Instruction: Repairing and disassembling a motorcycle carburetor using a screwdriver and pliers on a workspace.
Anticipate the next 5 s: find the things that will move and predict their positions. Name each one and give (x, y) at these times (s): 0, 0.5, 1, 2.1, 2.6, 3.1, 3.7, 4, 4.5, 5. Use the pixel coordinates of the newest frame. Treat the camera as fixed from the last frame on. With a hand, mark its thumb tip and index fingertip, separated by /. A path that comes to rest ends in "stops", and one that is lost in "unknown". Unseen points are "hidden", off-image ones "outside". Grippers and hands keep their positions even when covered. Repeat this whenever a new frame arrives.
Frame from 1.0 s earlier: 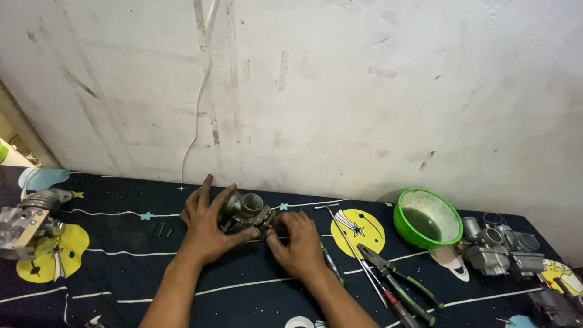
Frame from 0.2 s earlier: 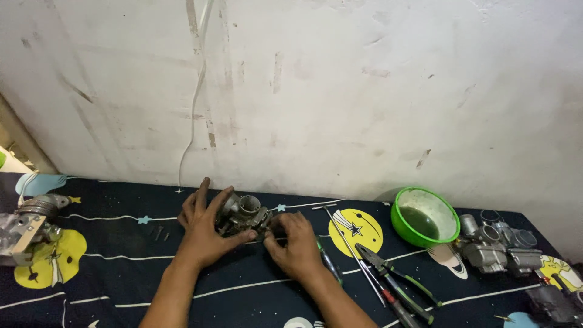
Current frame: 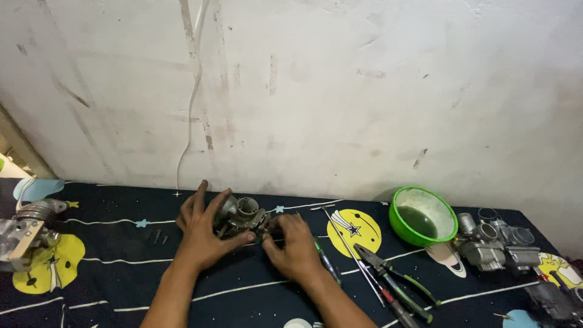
small carburetor screw: (261, 236) (261, 235) (261, 237) (261, 235) (263, 236) (263, 236) (263, 222) (256, 219) (187, 230) (165, 236)
left hand: (252, 240)/(231, 192) (251, 239)/(232, 192) (251, 238)/(233, 192) (251, 239)/(233, 193) (252, 240)/(232, 192) (252, 237)/(236, 194) (258, 231)/(257, 216) (251, 229)/(251, 222) (184, 241)/(180, 234) (163, 253)/(157, 249)
right hand: (265, 236)/(271, 232) (265, 235)/(272, 235) (265, 237)/(271, 232) (265, 234)/(273, 231) (266, 236)/(275, 233) (268, 236)/(273, 230) (265, 228)/(267, 218) (257, 228)/(260, 219) (190, 236)/(191, 229) (170, 236)/(178, 230)

